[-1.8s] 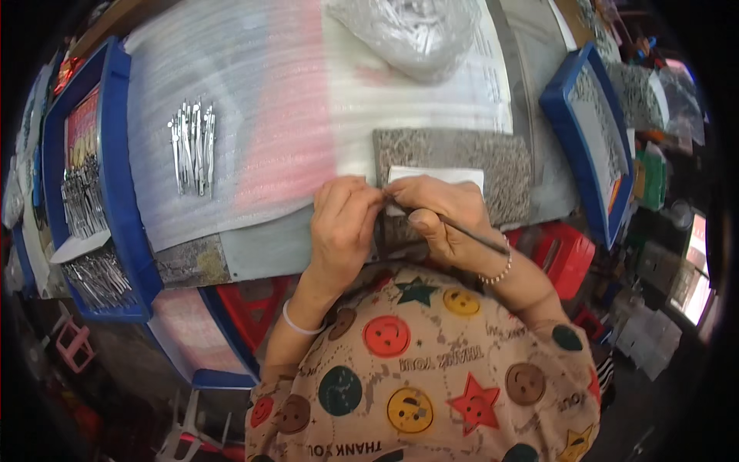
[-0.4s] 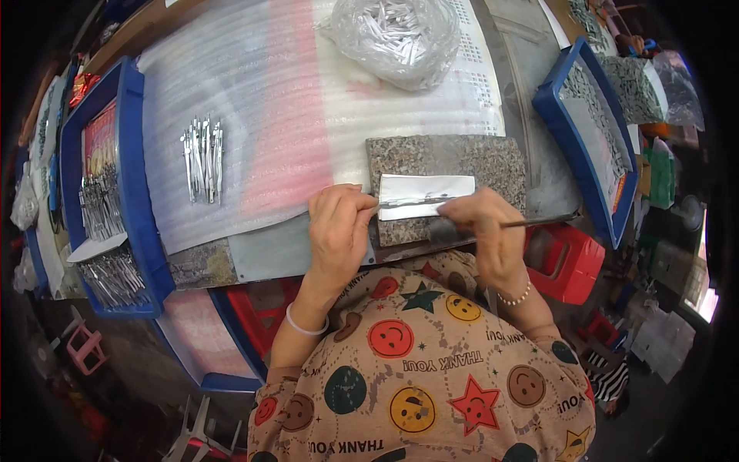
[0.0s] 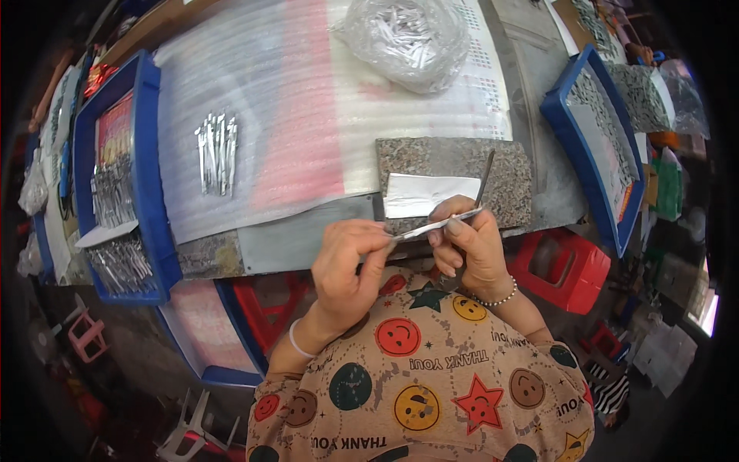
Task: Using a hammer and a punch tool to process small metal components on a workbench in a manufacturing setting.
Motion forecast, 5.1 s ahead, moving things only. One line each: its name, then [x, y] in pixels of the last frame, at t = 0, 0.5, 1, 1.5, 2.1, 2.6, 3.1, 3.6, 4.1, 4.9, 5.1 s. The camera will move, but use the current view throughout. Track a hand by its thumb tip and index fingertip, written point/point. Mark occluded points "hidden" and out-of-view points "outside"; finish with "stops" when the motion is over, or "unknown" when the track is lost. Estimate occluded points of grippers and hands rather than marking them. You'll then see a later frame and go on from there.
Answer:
dark screwdriver-like tapping tool: [476, 208] [439, 203] [402, 218] [380, 234] [395, 220] [403, 19] [451, 27] [450, 192] [459, 242] [437, 274] [464, 277]
thin metal strip with white insert: [436, 224] [401, 226] [206, 172] hidden hidden hidden hidden hidden hidden hidden hidden
thin shiny metal strip: hidden hidden hidden hidden hidden [247, 230] [317, 238] [365, 223] [400, 254] [400, 239] [434, 235]
small white insert: hidden hidden hidden hidden hidden hidden hidden [404, 224] [391, 230] [390, 230] [421, 231]
left hand: [386, 245]/[382, 242] [374, 246]/[378, 239] [206, 179]/[203, 175] [121, 200]/[116, 194] [108, 205]/[107, 203] [212, 235]/[217, 223] [288, 237]/[307, 218] [378, 224]/[385, 208] [360, 210]/[383, 210] [364, 214]/[387, 215] [408, 232]/[412, 222]
right hand: [449, 221]/[434, 213] [401, 220]/[398, 220] [371, 226]/[367, 224] [355, 255]/[349, 248] [378, 242]/[372, 232] [400, 37]/[404, 28] [433, 51]/[430, 44] [425, 225]/[414, 216] [425, 245]/[412, 228] [418, 259]/[410, 242] [455, 251]/[449, 239]

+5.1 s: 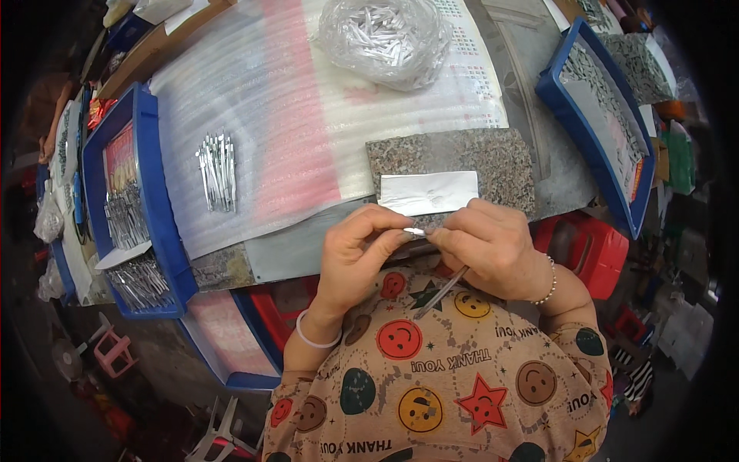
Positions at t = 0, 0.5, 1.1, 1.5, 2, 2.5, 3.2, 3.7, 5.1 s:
dark screwdriver-like tapping tool: [460, 275] [527, 247] [428, 228] [465, 199] [496, 225] [510, 209] [484, 238] [441, 215] [383, 212]
thin shiny metal strip: [427, 233] [429, 204] [390, 210] [402, 204] [413, 201] [421, 204] [419, 204] [401, 223] [351, 226]
small white insert: [413, 231] [417, 204] [405, 204] [397, 204] [402, 202] [410, 205] [407, 205] [389, 230] [347, 237]
left hand: [401, 232]/[405, 223] [399, 210]/[399, 203] [381, 216]/[379, 207] [383, 216]/[382, 207] [380, 213]/[379, 206] [379, 212]/[379, 207] [374, 212]/[375, 209] [353, 252]/[348, 253] [335, 254]/[349, 251]
right hand: [450, 249]/[441, 237] [493, 206]/[471, 191] [389, 226]/[396, 215] [427, 193]/[419, 189] [462, 208]/[448, 202] [494, 196]/[467, 192] [488, 222]/[470, 220] [423, 225]/[405, 204] [362, 213]/[346, 214]

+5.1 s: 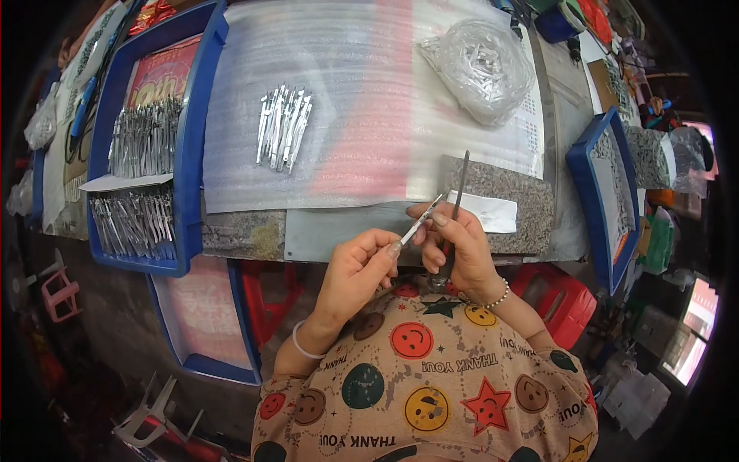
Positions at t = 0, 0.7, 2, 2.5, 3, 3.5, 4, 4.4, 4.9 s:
dark screwdriver-like tapping tool: [454, 219] [538, 244] [496, 246] [218, 457] [339, 289] [440, 252] [541, 96] [467, 51] [520, 124]
thin shiny metal strip: [418, 224] [446, 220] [351, 156] [260, 140] hidden hidden hidden hidden hidden
small white insert: [410, 233] [435, 228] [341, 168] hidden hidden hidden hidden hidden hidden
thin shiny metal strip: hidden hidden hidden hidden hidden hidden [346, 247] [392, 270] [418, 241]
left hand: [393, 247]/[404, 247] [418, 238]/[419, 240] [326, 185]/[330, 185] [268, 154]/[258, 141] [156, 144]/[152, 135] [155, 139]/[149, 140] [292, 247]/[303, 228] [370, 269]/[381, 260] [404, 205]/[419, 194]
right hand: [437, 215]/[414, 212] [563, 224]/[520, 245] [506, 212]/[480, 229] outside [331, 320]/[327, 311] [425, 269]/[422, 269] [522, 103]/[520, 98] [470, 70]/[468, 59] [495, 143]/[487, 113]

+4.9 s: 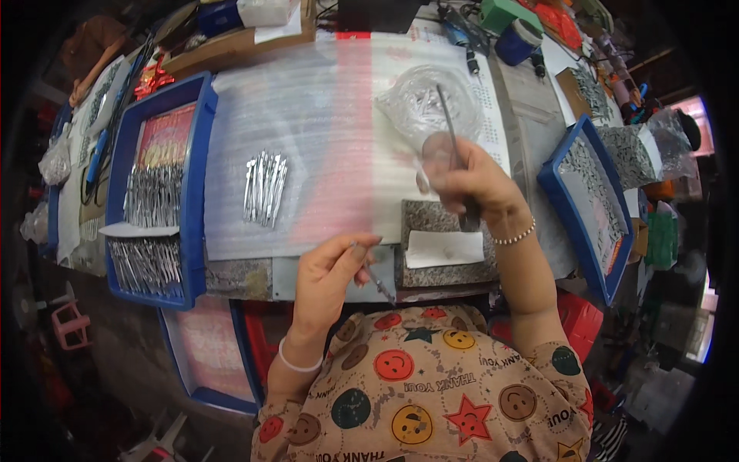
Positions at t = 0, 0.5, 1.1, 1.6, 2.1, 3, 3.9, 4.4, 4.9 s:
dark screwdriver-like tapping tool: [457, 159] [433, 243] [445, 289] [426, 317] [439, 316] [501, 255] [445, 269] [493, 278] [490, 271]
thin shiny metal strip: [374, 277] [383, 284] [404, 293] [399, 288] [406, 288] [439, 249] [410, 259] [432, 251] [431, 254]
small white insert: [421, 173] [394, 258] [400, 273] [392, 276] [398, 278] [432, 250] [425, 251] stops
left hand: [358, 248]/[373, 237] [377, 241]/[386, 240] [375, 248]/[398, 248] [378, 258]/[395, 258] [385, 261]/[399, 263] [417, 257]/[422, 250] [400, 262]/[403, 254] stops
right hand: [433, 182]/[428, 155] [407, 267]/[401, 255] [421, 289]/[409, 271] [412, 308]/[403, 284] [423, 303]/[415, 283] [493, 250]/[475, 238] [417, 264]/[421, 259] [472, 273]/[464, 259] [454, 257]/[450, 251]

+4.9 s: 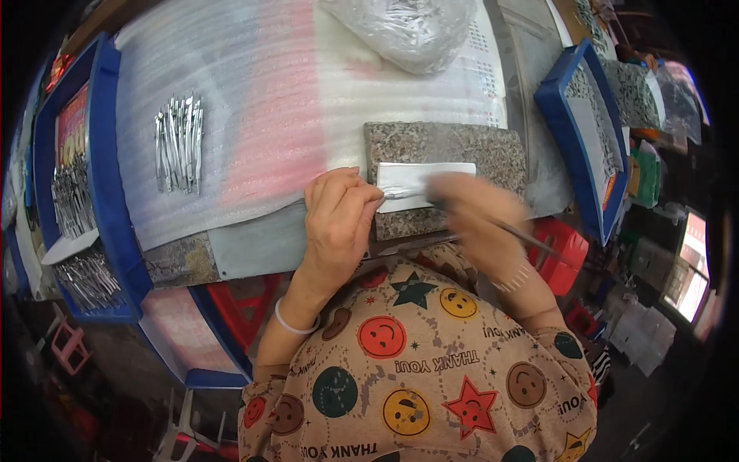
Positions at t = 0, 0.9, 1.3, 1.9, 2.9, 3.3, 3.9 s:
dark screwdriver-like tapping tool: [491, 219] [511, 221] [466, 204] [436, 200] [390, 221] [375, 233] [417, 359]
thin shiny metal strip: [409, 194] [414, 190] [423, 209] [395, 212] hidden hidden hidden
small white insert: [398, 194] [402, 193] [408, 216] [381, 221] hidden hidden hidden
left hand: [371, 203]/[374, 196] [366, 202]/[366, 195] [369, 235]/[367, 236] [355, 234]/[365, 226] [119, 326]/[156, 315] [137, 363]/[166, 353] [79, 208]/[74, 202]
right hand: [442, 201]/[435, 191] [495, 210]/[470, 210] [451, 210]/[429, 194] [399, 206]/[390, 204] [356, 227]/[349, 225] [345, 249]/[340, 243] [390, 376]/[377, 375]

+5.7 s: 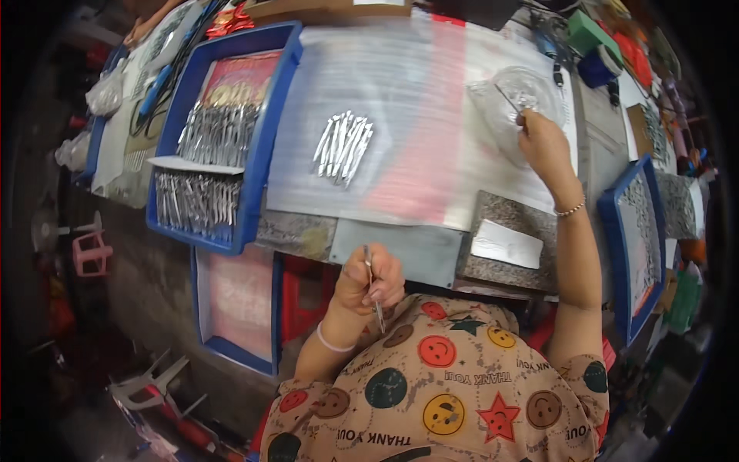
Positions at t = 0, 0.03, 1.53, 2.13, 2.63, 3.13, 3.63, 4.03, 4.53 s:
dark screwdriver-like tapping tool: [522, 115] [520, 116] [506, 249] [496, 283] [477, 304] [501, 320] [559, 278] [530, 263] [521, 252]
thin shiny metal strip: [374, 289] [373, 289] [445, 279] [447, 286] [447, 279] [485, 284] [497, 251] [484, 251] [474, 248]
small white insert: hidden hidden [464, 272] [445, 266] [440, 266] [477, 282] [489, 249] [476, 248] [471, 247]
left hand: [345, 267]/[376, 276] [342, 268]/[373, 278] [447, 261]/[450, 258] [421, 244]/[439, 244] [420, 245]/[438, 250] [463, 273]/[468, 269] [473, 253]/[479, 249] [455, 251]/[459, 242] [456, 251]/[463, 242]
right hand: [527, 132]/[524, 124] [527, 132]/[525, 124] [475, 269]/[471, 257] [471, 282]/[462, 268] [458, 297]/[457, 275] [496, 302]/[494, 285] [553, 270]/[538, 249] [508, 258]/[508, 251] [500, 241]/[491, 238]

